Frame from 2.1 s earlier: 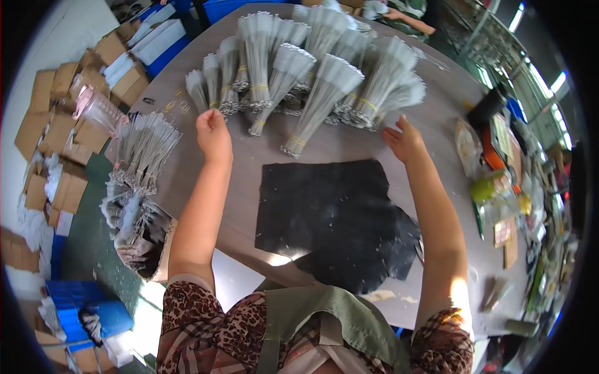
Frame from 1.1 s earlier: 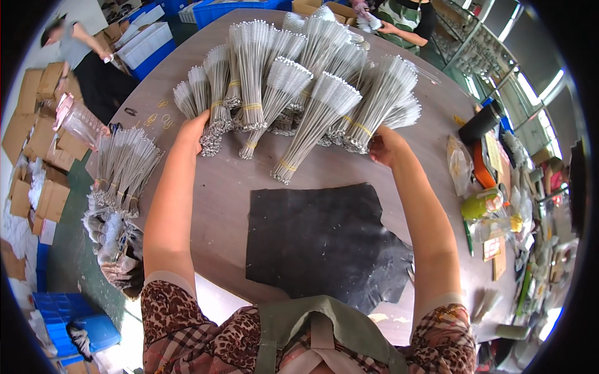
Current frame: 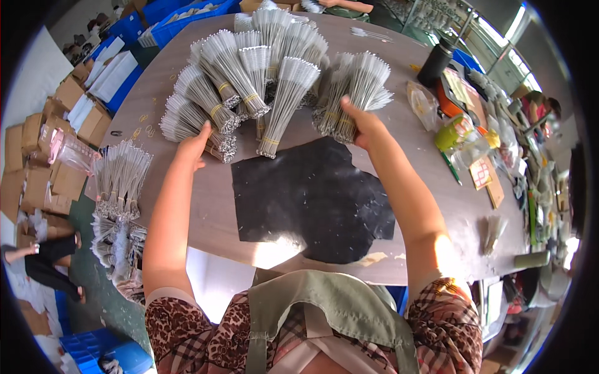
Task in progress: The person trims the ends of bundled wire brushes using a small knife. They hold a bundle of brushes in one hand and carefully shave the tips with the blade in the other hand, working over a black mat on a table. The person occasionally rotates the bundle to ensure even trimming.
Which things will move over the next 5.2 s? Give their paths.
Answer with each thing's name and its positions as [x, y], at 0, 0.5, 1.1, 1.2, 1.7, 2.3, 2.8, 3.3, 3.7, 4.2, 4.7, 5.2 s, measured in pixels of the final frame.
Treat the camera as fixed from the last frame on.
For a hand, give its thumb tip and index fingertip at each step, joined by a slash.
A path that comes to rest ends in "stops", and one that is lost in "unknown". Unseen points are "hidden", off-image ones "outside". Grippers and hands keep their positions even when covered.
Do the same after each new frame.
bundle of wire brushes: [360, 93] [364, 139] [307, 201] [306, 201] [309, 193] [326, 210] [317, 217] [311, 228] [302, 230] [300, 235] [305, 229] [277, 216]
red-handled snips: [403, 213] [403, 213] [401, 209] [401, 210] [401, 199] [377, 230] [362, 240] [349, 238] [403, 200] [336, 256] [350, 264] [379, 221]
single wire brush: hidden hidden hidden hidden hidden hidden hidden hidden hidden hidden [325, 259] [331, 229]
bundle of wire brushes: [192, 129] [199, 141] stops
left hand: [207, 124]/[200, 143] [348, 185]/[340, 160] [300, 193]/[310, 174] [302, 195]/[311, 177] [301, 187]/[311, 170] [312, 210]/[306, 182] [294, 227]/[290, 196] [297, 241]/[281, 217] [287, 245]/[275, 223] [280, 234]/[274, 212] [286, 236]/[284, 215] [248, 221]/[254, 193]
right hand: [346, 98]/[338, 104] [338, 186]/[351, 165] [408, 223]/[411, 207] [410, 220]/[410, 206] [409, 198]/[397, 197] [375, 244]/[378, 228] [357, 252]/[370, 236] [346, 250]/[359, 240] [401, 209]/[400, 211] [346, 268]/[343, 249] [365, 269]/[352, 268] [387, 231]/[375, 230]

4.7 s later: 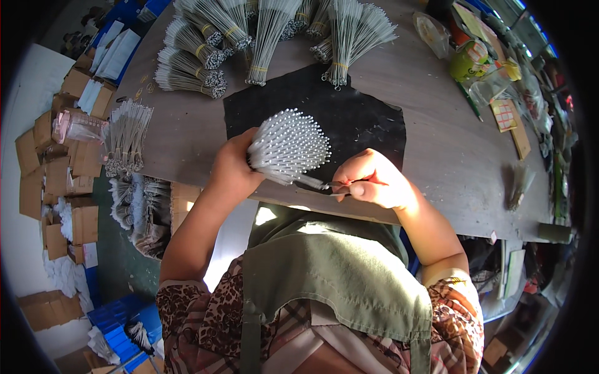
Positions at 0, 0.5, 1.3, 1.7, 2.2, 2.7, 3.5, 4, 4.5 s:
bundle of wire brushes: [285, 147] [254, 135] [245, 137] [245, 136] [245, 135] [257, 132] [275, 128] [236, 116] [281, 96]
red-handled snips: [339, 188] [376, 139] [369, 161] [370, 157] [369, 160] [366, 160] [371, 119] [476, 74] [453, 95]
single wire brush: [309, 181] [326, 153] [320, 159] [318, 155] [318, 151] [321, 143] [327, 126] [476, 131] hidden
left hand: [274, 162]/[269, 137] [233, 148]/[233, 115] [219, 147]/[227, 115] [224, 143]/[225, 114] [222, 148]/[226, 115] unknown
right hand: [356, 193]/[346, 196] [387, 150]/[375, 153] [383, 168]/[387, 160] [382, 163]/[383, 164] [377, 160]/[374, 181] [375, 161]/[376, 177] [343, 125]/[338, 117] [475, 80]/[471, 85] [442, 100]/[438, 92]

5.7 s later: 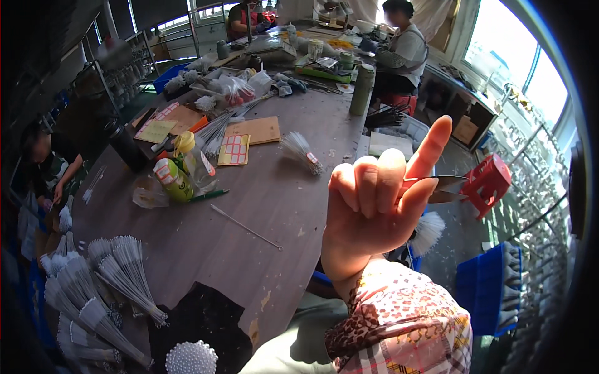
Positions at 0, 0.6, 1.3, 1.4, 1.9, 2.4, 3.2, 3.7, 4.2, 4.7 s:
bundle of wire brushes: [191, 359] [165, 347] [165, 345] [166, 346] [174, 343] [180, 342] [183, 341] stops
red-handled snips: [436, 189] [184, 311] [195, 325] [194, 328] [199, 334] [205, 342] stops
left hand: [190, 347]/[177, 345] [190, 339]/[174, 337] [190, 332]/[174, 329] [190, 331]/[175, 329] [190, 328]/[176, 325] [190, 325]/[176, 322] [190, 322]/[176, 317] [189, 324]/[175, 319] [186, 326]/[173, 321] [185, 329]/[172, 323]
right hand: [436, 197]/[429, 114] [184, 320]/[181, 322] [199, 338]/[192, 331] [199, 339]/[192, 333] [204, 342]/[197, 336] [207, 346]/[202, 340] stops

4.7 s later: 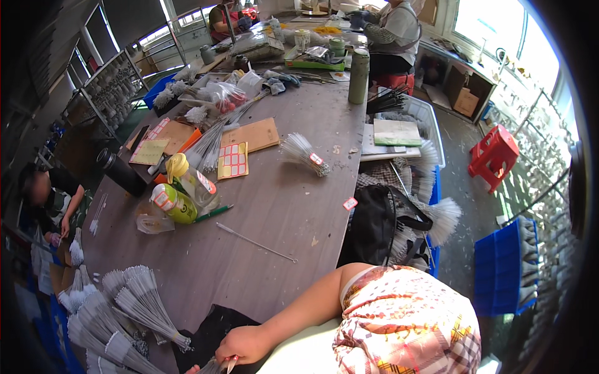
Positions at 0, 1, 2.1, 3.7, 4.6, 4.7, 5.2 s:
bundle of wire brushes: [212, 367] outside outside outside outside outside outside
red-handled snips: [230, 364] [233, 363] [195, 344] outside [179, 370] [181, 370] outside
left hand: [209, 354]/[195, 349] [217, 368]/[202, 362] [225, 371]/[201, 367] outside outside outside outside
right hand: [232, 367]/[227, 361] [234, 366]/[227, 361] [193, 362]/[188, 363] outside outside outside outside

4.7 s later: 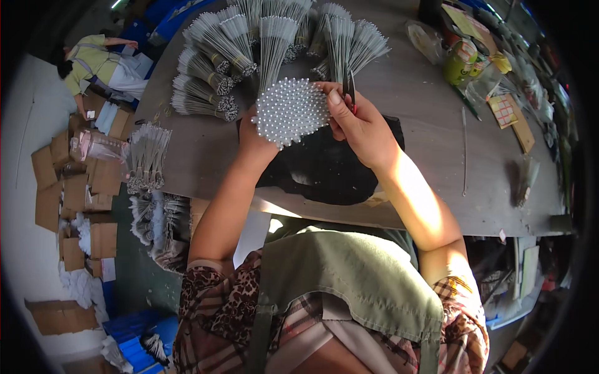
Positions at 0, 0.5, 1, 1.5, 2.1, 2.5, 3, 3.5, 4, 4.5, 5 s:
bundle of wire brushes: [291, 111] [272, 123] [262, 129] [261, 128] [260, 126] [262, 121] [258, 121] [261, 122] [270, 124] [298, 135] [290, 125]
red-handled snips: [350, 93] [333, 145] [302, 171] [299, 173] [303, 167] [306, 166] [309, 162] [310, 161] [314, 166] [311, 187] [323, 179]
left hand: [292, 113]/[293, 95] [262, 112]/[254, 93] [253, 116]/[243, 96] unknown
right hand: [331, 93]/[312, 92] [344, 157]/[338, 163] [317, 175]/[317, 178] [313, 178]/[316, 177] [318, 173]/[318, 171] [322, 166]/[314, 181] [323, 166]/[317, 180] [322, 166]/[318, 178] [326, 178]/[323, 160] [326, 200]/[320, 184] [342, 174]/[320, 203]

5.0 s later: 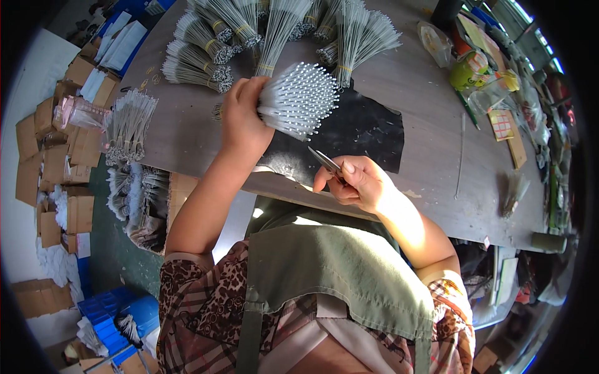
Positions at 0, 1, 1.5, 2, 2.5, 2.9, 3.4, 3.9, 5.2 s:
bundle of wire brushes: [294, 101] [268, 106] [275, 117] [286, 128] [288, 127] [290, 127] [289, 128] [294, 130] [300, 122]
red-handled snips: [327, 163] [328, 140] [329, 139] [336, 147] [338, 148] [360, 162] [344, 143] [344, 141] [351, 134]
right hand: [350, 159]/[318, 189] [342, 160]/[323, 153] [342, 152]/[327, 156] [350, 160]/[342, 159] [349, 158]/[346, 161] [369, 165]/[353, 168] [362, 137]/[340, 168] [361, 133]/[342, 168] [366, 143]/[365, 144]

